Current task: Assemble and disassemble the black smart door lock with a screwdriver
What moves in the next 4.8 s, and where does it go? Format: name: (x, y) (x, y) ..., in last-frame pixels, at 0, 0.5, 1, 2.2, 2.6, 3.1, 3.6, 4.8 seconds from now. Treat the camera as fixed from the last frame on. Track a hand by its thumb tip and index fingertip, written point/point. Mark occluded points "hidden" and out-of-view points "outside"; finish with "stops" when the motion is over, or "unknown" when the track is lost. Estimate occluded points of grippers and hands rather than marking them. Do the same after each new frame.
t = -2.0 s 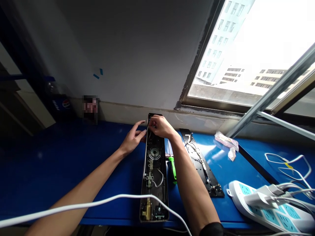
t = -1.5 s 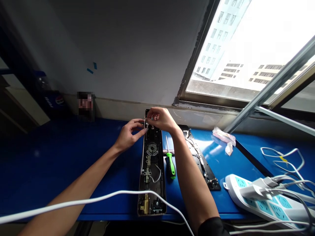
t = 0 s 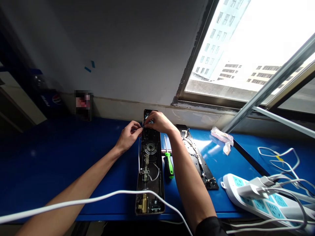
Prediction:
left hand: (144, 128)/(141, 128) (145, 128)/(141, 128) (142, 128)/(140, 125) (151, 137)/(152, 125) (151, 138)/(152, 125) (151, 133)/(151, 125) stops
right hand: (145, 126)/(143, 125) (142, 123)/(145, 118) (149, 123)/(149, 121) (161, 133)/(156, 129) (158, 128)/(155, 125) (157, 129)/(158, 132) (163, 127)/(165, 130) (156, 118)/(155, 118)

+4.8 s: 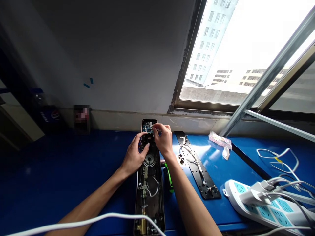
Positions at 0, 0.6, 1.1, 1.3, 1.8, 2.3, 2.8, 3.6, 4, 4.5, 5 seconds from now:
green and black screwdriver: (168, 172) (168, 172) (179, 154) (182, 142) (184, 132) (169, 131) (163, 133) (164, 142) (163, 143) (168, 142) (166, 136)
left hand: (149, 144)/(148, 133) (150, 144)/(150, 136) (152, 148)/(150, 131) (153, 147)/(149, 129) (150, 146)/(152, 138) (147, 150)/(155, 146) (148, 153)/(157, 150) (151, 152)/(157, 144) (151, 150)/(156, 144) (150, 151)/(156, 144) (149, 152)/(156, 145)
right hand: (153, 128)/(152, 128) (166, 166)/(169, 161) (172, 146)/(170, 143) (179, 144)/(173, 137) (179, 130)/(181, 122) (162, 130)/(163, 121) (157, 129)/(159, 123) (156, 125)/(152, 126) (151, 127)/(150, 129) (161, 129)/(158, 131) (159, 131)/(151, 123)

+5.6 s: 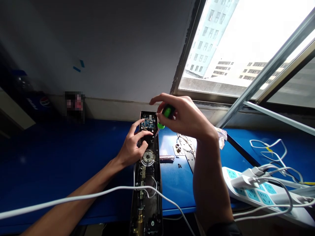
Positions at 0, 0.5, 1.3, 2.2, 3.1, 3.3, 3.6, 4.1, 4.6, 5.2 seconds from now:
green and black screwdriver: (163, 119) (163, 117) (163, 124) (191, 123) (152, 116) (148, 117) (149, 117) (148, 116) (147, 118) (146, 120)
left hand: (145, 140)/(153, 135) (146, 140)/(152, 135) (144, 142)/(152, 140) (170, 144)/(168, 147) (133, 140)/(141, 136) (134, 142)/(143, 138) (135, 144)/(144, 139) (138, 144)/(144, 139) stops
right hand: (160, 117)/(151, 107) (159, 117)/(154, 108) (162, 124)/(154, 119) (190, 120)/(184, 114) (152, 113)/(146, 102) (147, 115)/(140, 106) (148, 115)/(140, 106) (146, 114)/(141, 105) (138, 116)/(139, 110) (141, 120)/(132, 112)

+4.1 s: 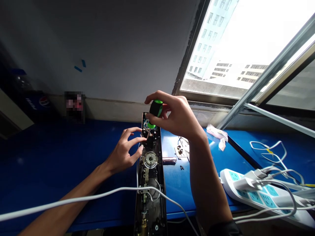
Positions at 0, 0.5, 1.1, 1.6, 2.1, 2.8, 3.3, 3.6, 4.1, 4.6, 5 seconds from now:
green and black screwdriver: (154, 117) (152, 119) (151, 122) (156, 125) (157, 122) stops
right hand: (151, 116)/(146, 107) (143, 118)/(144, 112) (146, 121)/(138, 114) (152, 122)/(138, 114) (152, 122)/(137, 109) (143, 120)/(144, 115) (153, 119)/(147, 114) (152, 124)/(138, 113) (151, 120)/(143, 117) (152, 123)/(138, 109) (150, 123)/(142, 113)

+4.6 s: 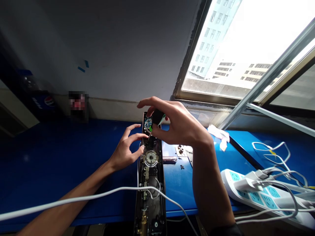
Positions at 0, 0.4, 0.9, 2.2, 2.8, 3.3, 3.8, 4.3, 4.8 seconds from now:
green and black screwdriver: (156, 122) (157, 121) (157, 120) (192, 126) (203, 130) (199, 129) (188, 109) (165, 112) (161, 114)
left hand: (144, 146)/(147, 138) (144, 146)/(148, 138) (144, 146)/(148, 138) (169, 142)/(170, 148) (174, 149)/(175, 154) (173, 148)/(173, 151) (150, 131)/(154, 126) (149, 140)/(157, 131) (150, 140)/(158, 132)
right hand: (152, 122)/(138, 109) (150, 122)/(142, 113) (151, 119)/(143, 113) (190, 124)/(184, 117) (201, 129)/(196, 122) (196, 128)/(192, 122) (186, 107)/(186, 91) (163, 111)/(159, 98) (160, 113)/(153, 101)

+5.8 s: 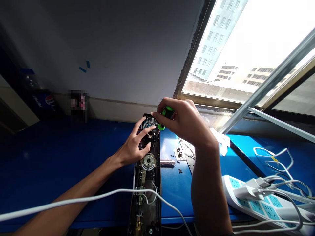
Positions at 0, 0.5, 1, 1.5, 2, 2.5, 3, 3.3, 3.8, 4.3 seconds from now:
green and black screwdriver: (164, 121) (167, 122) (166, 121) (167, 122) (168, 121) (168, 121) (168, 120) (169, 119) (167, 119) (172, 115)
right hand: (156, 114)/(159, 117) (163, 116)/(156, 110) (161, 117)/(152, 105) (164, 113)/(156, 105) (164, 118)/(155, 101) (163, 113)/(158, 111) (166, 116)/(156, 104) (164, 116)/(156, 104) (162, 118)/(157, 107) (171, 109)/(166, 97)

